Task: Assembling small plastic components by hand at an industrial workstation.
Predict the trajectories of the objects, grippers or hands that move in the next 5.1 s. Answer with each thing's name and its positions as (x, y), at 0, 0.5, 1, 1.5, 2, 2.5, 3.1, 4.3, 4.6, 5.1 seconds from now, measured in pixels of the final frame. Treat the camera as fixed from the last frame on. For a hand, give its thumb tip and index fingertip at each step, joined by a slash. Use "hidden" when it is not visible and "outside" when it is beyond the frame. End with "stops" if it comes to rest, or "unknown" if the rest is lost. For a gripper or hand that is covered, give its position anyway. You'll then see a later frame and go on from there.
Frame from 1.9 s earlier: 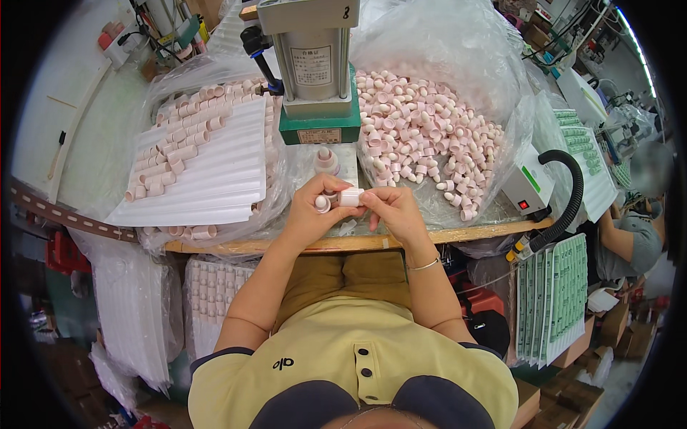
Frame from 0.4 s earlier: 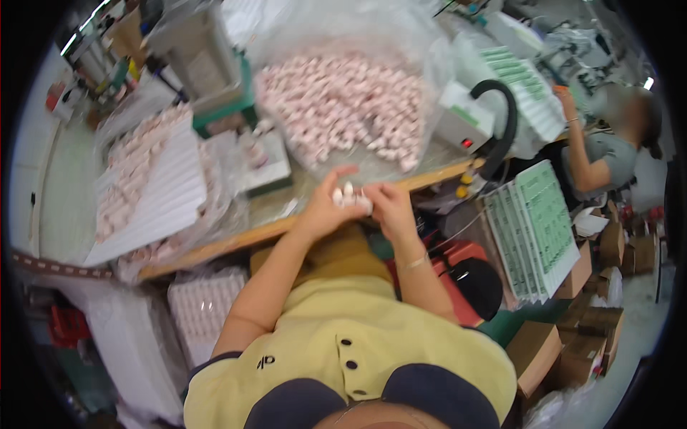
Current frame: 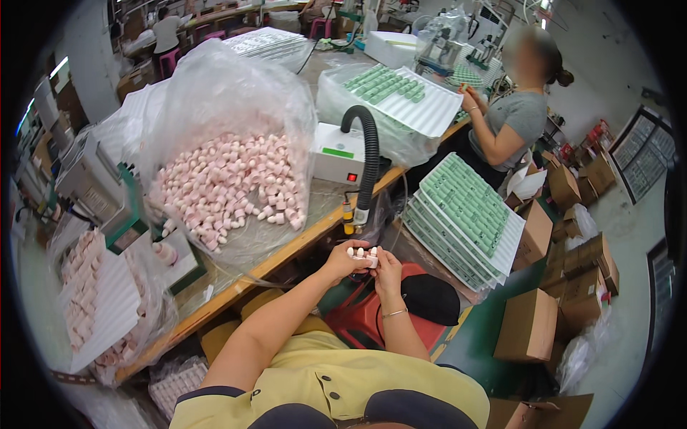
bunch of assembled pink dropper caps: (363, 255) (290, 278) outside hidden hidden hidden hidden hidden hidden hidden
pink plastic sleeve: hidden hidden hidden hidden hidden hidden (101, 264) (190, 278) (192, 276) (165, 249)
pink insert with white bulb: hidden hidden hidden hidden hidden (279, 211) (272, 212) (197, 274) (201, 272) (168, 240)
left hand: (370, 263)/(368, 247) (302, 292)/(294, 271) outside (207, 424)/outside outside (158, 419)/(154, 419) (101, 268)/(99, 261) (189, 276)/(196, 277) (200, 284)/(191, 269) (158, 245)/(161, 245)
right hand: (380, 248)/(373, 253) (317, 252)/(313, 259) (238, 260)/(238, 265) (245, 211)/(246, 212) (282, 204)/(280, 195) (280, 201)/(279, 200) (275, 213)/(279, 202) (206, 281)/(195, 268) (204, 276)/(201, 268) (174, 249)/(170, 233)

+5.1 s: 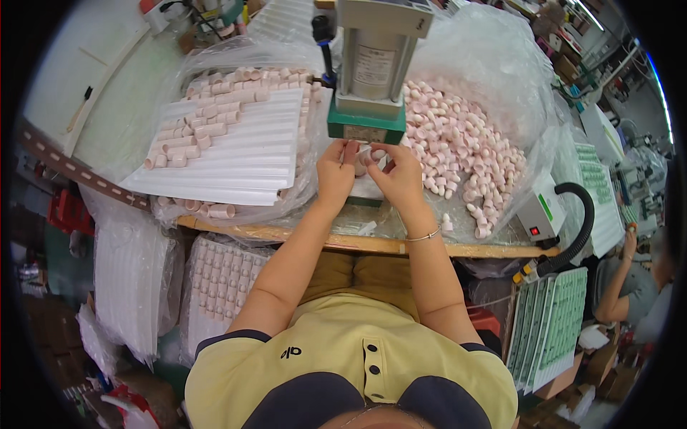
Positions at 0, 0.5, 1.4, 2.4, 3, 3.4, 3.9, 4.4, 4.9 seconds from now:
assembled pink dropper cap: (348, 156) (348, 168) (350, 193) hidden (361, 208) (359, 206) (358, 209) (361, 202) (352, 207)
pink insert with white bulb: (378, 154) (362, 151) stops
pink plastic sleeve: hidden (234, 111) (377, 187) (386, 204) (389, 206) (386, 203) (386, 213) (390, 199) (384, 205)
pink insert with white bulb: hidden hidden (412, 175) (395, 206) (404, 209) (402, 207) (400, 214) (403, 203) (397, 207)
left hand: (356, 146)/(356, 146) (247, 121)/(244, 105) (370, 194)/(372, 185) (371, 211)/(386, 202) (380, 217)/(390, 193) (379, 218)/(383, 192) (377, 221)/(387, 200) (381, 209)/(384, 185) (371, 216)/(385, 193)
right hand: (373, 165)/(378, 147) (432, 203)/(450, 186) (409, 188)/(409, 175) (397, 194)/(388, 208) (402, 194)/(391, 205) (394, 206)/(388, 206) (399, 206)/(387, 219) (401, 197)/(392, 210) (397, 196)/(384, 215)

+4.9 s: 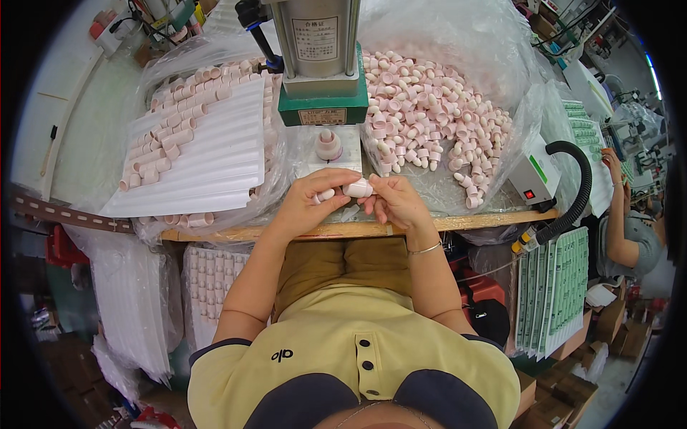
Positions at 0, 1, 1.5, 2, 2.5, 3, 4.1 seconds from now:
assembled pink dropper cap: (324, 195) (321, 194) (313, 141) (219, 161) hidden hidden (327, 195)
pink plastic sleeve: (327, 144) (327, 144) (325, 141) (230, 142) hidden hidden hidden
pink insert with white bulb: (326, 135) (326, 135) (326, 131) (217, 134) hidden hidden hidden
pink plastic sleeve: (357, 188) (350, 184) (359, 147) (327, 145) stops
pink insert with white bulb: (371, 189) (363, 186) (370, 146) (326, 137) stops
pink plastic sleeve: hidden hidden hidden hidden (200, 105) (239, 139) (350, 177)
pink insert with white bulb: hidden hidden hidden hidden (449, 185) (440, 187) (368, 183)
left hand: (346, 201)/(357, 175) (342, 192)/(344, 174) (329, 138)/(319, 128) (214, 136)/(216, 123) (198, 116)/(202, 103) (244, 154)/(247, 131) (342, 170)/(348, 177)
right hand: (372, 176)/(361, 197) (360, 181)/(357, 197) (357, 153)/(363, 143) (353, 158)/(371, 130) (448, 194)/(456, 178) (425, 192)/(433, 185) (363, 190)/(365, 174)

